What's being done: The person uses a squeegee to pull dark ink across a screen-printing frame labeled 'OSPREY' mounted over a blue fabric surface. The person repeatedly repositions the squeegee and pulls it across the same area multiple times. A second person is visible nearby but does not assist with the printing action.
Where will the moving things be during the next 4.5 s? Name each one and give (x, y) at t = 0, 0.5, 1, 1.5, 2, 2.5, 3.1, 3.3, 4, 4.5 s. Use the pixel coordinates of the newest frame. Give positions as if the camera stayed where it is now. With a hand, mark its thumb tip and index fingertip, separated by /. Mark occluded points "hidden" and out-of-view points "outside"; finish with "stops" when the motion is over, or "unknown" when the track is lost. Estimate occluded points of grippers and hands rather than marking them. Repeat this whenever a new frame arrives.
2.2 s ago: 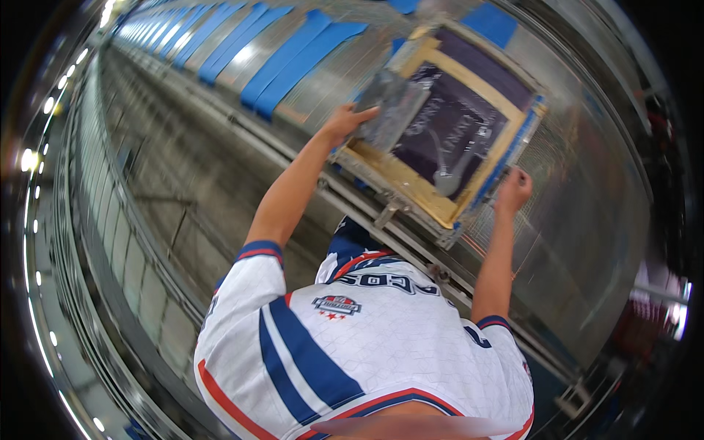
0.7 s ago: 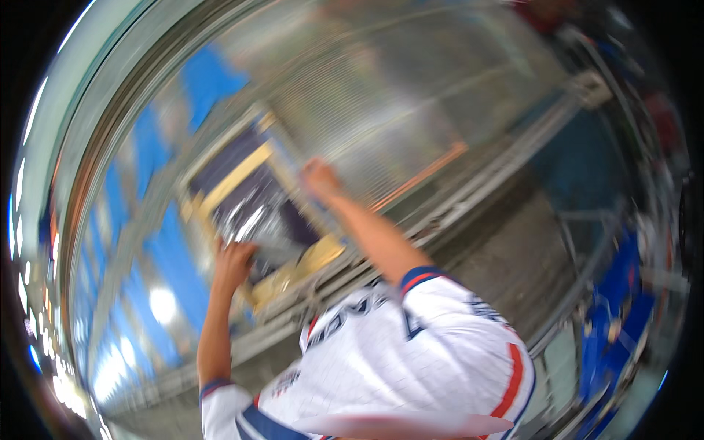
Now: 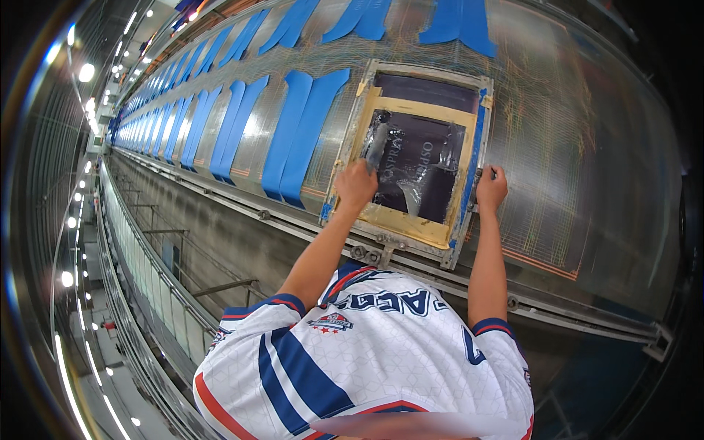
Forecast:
metal screen-printing frame with OSPREY stencil: (415, 159) (413, 156) (413, 151) (413, 151) (413, 151) (423, 155) (402, 144) (407, 150) (400, 140) (400, 140)
gray squeegee: (376, 152) (407, 164) (420, 129) (420, 144) (400, 202) (404, 198) (377, 212) (385, 203) (408, 137) (416, 115)
left hand: (376, 172)/(364, 170) (394, 168)/(398, 155) (406, 134)/(409, 123) (402, 149)/(405, 139) (383, 203)/(393, 188) (384, 204)/(393, 191) (351, 216)/(362, 206) (360, 203)/(368, 192) (387, 137)/(391, 129) (394, 120)/(398, 111)
right hand: (487, 165)/(488, 168) (489, 168)/(492, 172) (437, 141)/(443, 133) (436, 157)/(441, 149) (415, 211)/(423, 196) (503, 164)/(507, 170) (486, 162)/(489, 167) (488, 165)/(491, 170) (424, 153)/(427, 140) (431, 131)/(437, 124)

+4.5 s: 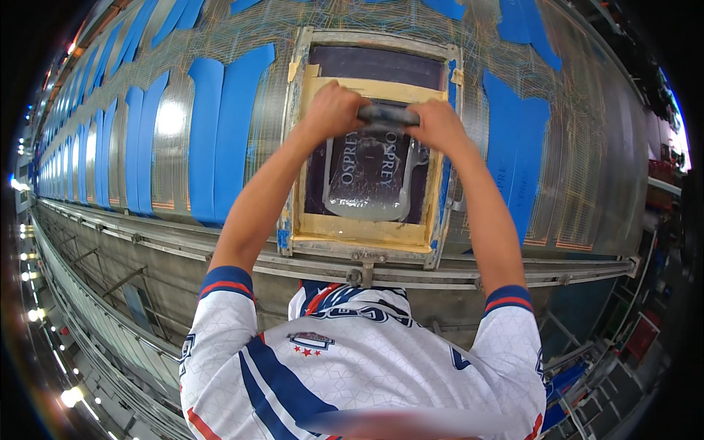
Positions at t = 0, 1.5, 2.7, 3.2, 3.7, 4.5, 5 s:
metal screen-printing frame with OSPREY stencil: (372, 147) (267, 136) (255, 138) (255, 138) (255, 138) (251, 136) (167, 142)
gray squeegee: (385, 114) (260, 198) (254, 123) (253, 124) (256, 127) (235, 197) (155, 200)
left hand: (360, 124)/(362, 113) (241, 204)/(240, 191) (237, 130)/(238, 120) (237, 132)/(235, 122) (241, 138)/(240, 125) (220, 205)/(220, 193) (150, 206)/(146, 199)
right hand: (406, 131)/(409, 122) (358, 132)/(361, 133) (273, 130)/(276, 120) (272, 132)/(273, 118) (271, 136)/(275, 125) (335, 115)/(343, 123) (215, 124)/(225, 127)

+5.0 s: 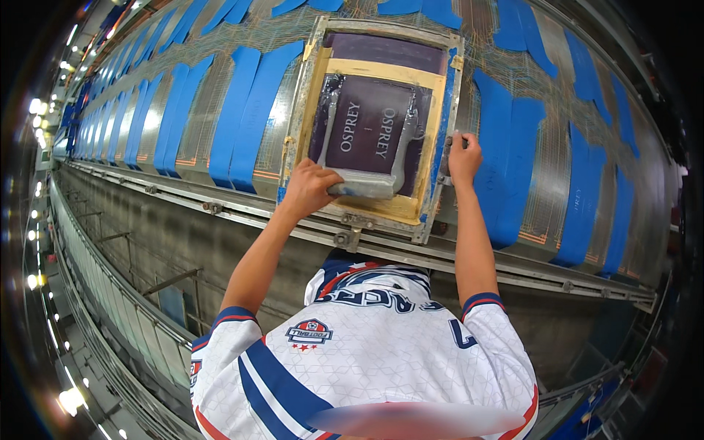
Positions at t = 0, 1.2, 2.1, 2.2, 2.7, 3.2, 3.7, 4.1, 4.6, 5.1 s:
metal screen-printing frame with OSPREY stencil: (373, 125) (374, 128) (374, 128) (374, 128) (340, 116) (256, 110) stops
gray squeegee: (355, 188) (366, 178) (367, 178) (367, 178) (323, 164) (235, 168) (257, 88) (254, 124) (266, 74) (243, 156)
left hand: (336, 194)/(339, 182) (345, 182)/(349, 168) (342, 180)/(346, 173) (341, 180)/(346, 174) (298, 172)/(303, 157) (224, 175)/(222, 165) (245, 100)/(245, 89) (242, 131)/(240, 122) (253, 85)/(253, 74) (233, 161)/(231, 152)
right hand: (456, 132)/(458, 138) (384, 191)/(385, 176) (391, 168)/(404, 154) (450, 131)/(464, 132) (423, 120)/(426, 125) (321, 106)/(327, 110) (270, 85)/(286, 82) (263, 132)/(268, 120) (273, 84)/(284, 76) (246, 161)/(258, 149)

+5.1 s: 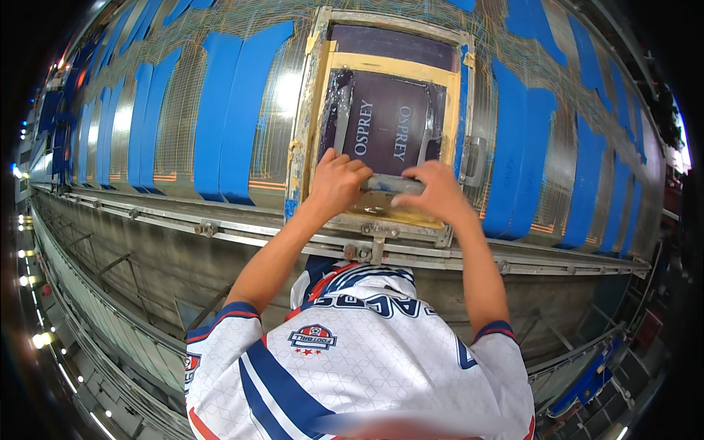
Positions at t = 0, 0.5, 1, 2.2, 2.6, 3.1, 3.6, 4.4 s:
metal screen-printing frame with OSPREY stencil: (384, 123) (381, 125) (245, 114) (238, 112) stops
gray squeegee: (387, 185) (379, 185) (239, 166) (241, 157) (254, 72) (267, 154) (282, 149) (248, 163)
blue rail-mounted dryer carriage: (58, 123) (58, 123) (58, 123) (58, 123) (58, 123) (58, 123) (84, 128) (67, 130)
left hand: (367, 188)/(366, 178) (351, 194)/(359, 180) (222, 175)/(218, 163) (228, 165)/(225, 155) (240, 85)/(242, 72) (185, 172)/(182, 148) (96, 202)/(97, 200) (235, 172)/(233, 149)
right hand: (400, 193)/(408, 176) (481, 126)/(482, 132) (333, 99)/(341, 105) (260, 165)/(258, 153) (271, 79)/(276, 69) (291, 167)/(286, 150) (302, 157)/(303, 141) (283, 128)/(296, 111)

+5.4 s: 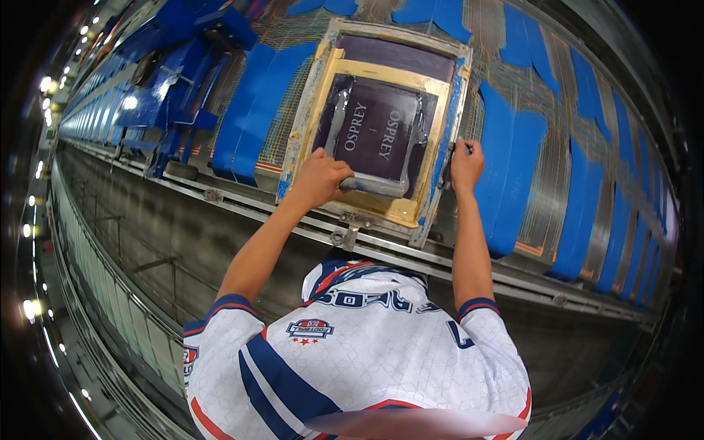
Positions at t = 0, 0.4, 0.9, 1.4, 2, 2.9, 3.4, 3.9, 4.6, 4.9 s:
metal screen-printing frame with OSPREY stencil: (376, 129) (378, 134) (380, 129) (380, 129) (380, 129) (324, 113) (272, 105) stops
gray squeegee: (368, 185) (372, 172) (394, 93) (385, 139) (391, 123) (315, 157) (257, 160) (282, 82) (263, 130) (286, 65)
left hand: (345, 191)/(349, 178) (351, 180)/(353, 163) (378, 101)/(381, 86) (365, 145)/(367, 133) (374, 130)/(375, 116) (296, 161)/(299, 151) (242, 170)/(244, 158) (263, 92)/(266, 79) (252, 134)/(252, 124) (274, 75)/(279, 58)
right hand: (461, 139)/(463, 144) (456, 146)/(460, 152) (405, 106)/(415, 100) (400, 150)/(406, 141) (405, 136)/(412, 126) (409, 116)/(415, 125) (346, 102)/(355, 111) (292, 74)/(309, 76) (275, 134)/(280, 125) (294, 72)/(302, 65)

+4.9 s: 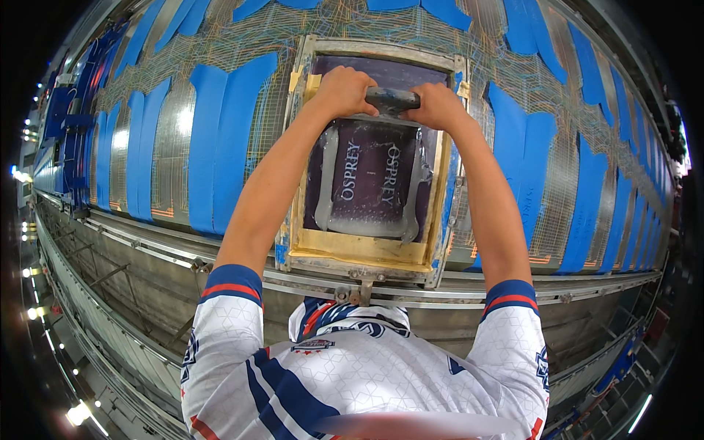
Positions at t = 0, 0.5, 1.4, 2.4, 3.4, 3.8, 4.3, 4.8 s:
metal screen-printing frame with OSPREY stencil: (372, 157) (372, 157) (234, 143) (239, 149) (239, 149) (238, 148) (186, 145) (153, 148)
gray squeegee: (388, 100) (379, 225) (230, 206) (246, 113) (248, 150) (241, 205) (186, 193) (155, 195)
left hand: (373, 115)/(371, 87) (354, 230)/(357, 217) (220, 213)/(216, 205) (232, 128)/(229, 115) (233, 161)/(230, 148) (223, 206)/(223, 196) (175, 197)/(171, 186) (148, 204)/(144, 194)
right hand: (405, 115)/(411, 103) (408, 210)/(419, 196) (323, 137)/(328, 144) (261, 127)/(268, 114) (261, 161)/(267, 146) (334, 136)/(348, 138) (262, 133)/(268, 135) (201, 134)/(206, 139)

